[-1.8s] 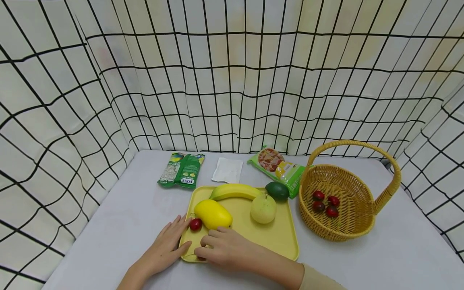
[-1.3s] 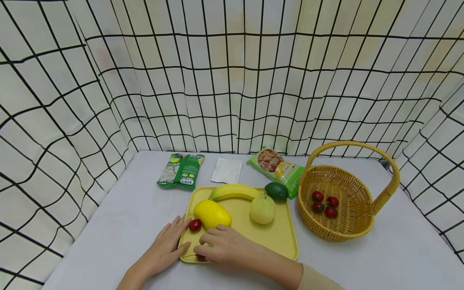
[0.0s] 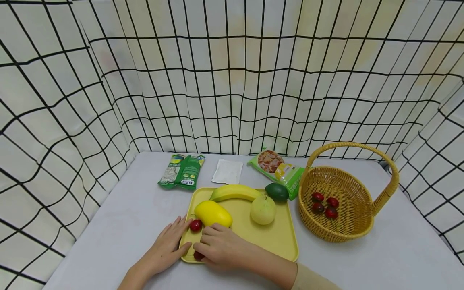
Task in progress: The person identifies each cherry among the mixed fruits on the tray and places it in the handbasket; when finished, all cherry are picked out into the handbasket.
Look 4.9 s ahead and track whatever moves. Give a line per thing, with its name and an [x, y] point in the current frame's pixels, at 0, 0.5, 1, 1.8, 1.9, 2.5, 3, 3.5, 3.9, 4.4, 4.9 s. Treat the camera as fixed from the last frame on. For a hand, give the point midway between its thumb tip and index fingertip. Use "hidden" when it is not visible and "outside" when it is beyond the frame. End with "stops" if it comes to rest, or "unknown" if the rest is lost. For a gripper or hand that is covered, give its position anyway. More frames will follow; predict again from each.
dark red cherry: [199, 255] [198, 256] [199, 256] [207, 254] [207, 254] [220, 238] [233, 223] [252, 209] [270, 200] [291, 195] [310, 193]
right hand: [191, 253] [190, 255] [192, 254] [197, 255] [198, 254] [211, 237] [224, 223] [243, 209] [260, 201] [280, 196] [300, 194]

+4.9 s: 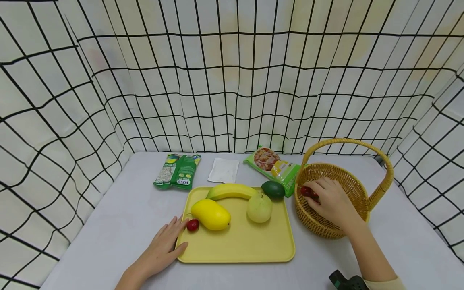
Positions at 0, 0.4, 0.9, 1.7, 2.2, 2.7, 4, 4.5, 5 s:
dark red cherry: [306, 191] [319, 191] [327, 185] [325, 186] [323, 188] stops
right hand: [296, 192] [308, 191] [315, 186] [314, 186] [313, 188] [313, 189] [304, 184] [296, 185] [280, 191]

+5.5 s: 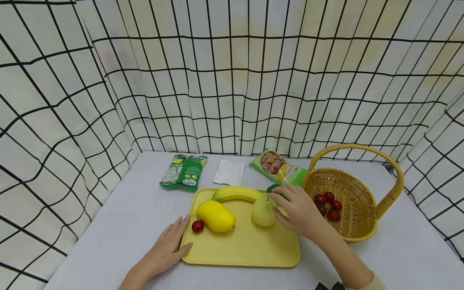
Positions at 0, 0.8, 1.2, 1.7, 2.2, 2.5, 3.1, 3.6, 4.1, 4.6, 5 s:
right hand: [261, 201] [223, 220] [207, 227] [193, 231] [187, 225] [186, 225] [187, 229] [187, 232] [186, 234] [186, 234] [190, 230]

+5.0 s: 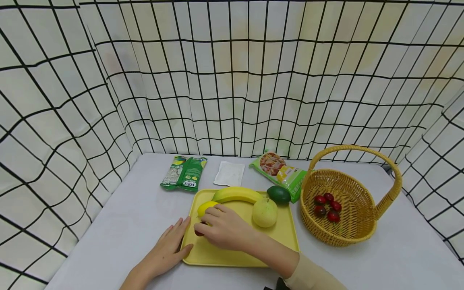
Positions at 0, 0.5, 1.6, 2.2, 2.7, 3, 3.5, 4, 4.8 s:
red cherry: [199, 231] [214, 224] [253, 202] [273, 201] [297, 199] [314, 197] [325, 198] [328, 198] [329, 200]
right hand: [190, 230] [206, 224] [244, 204] [264, 203] [288, 199] [304, 198] [314, 198] [317, 198] [317, 201]

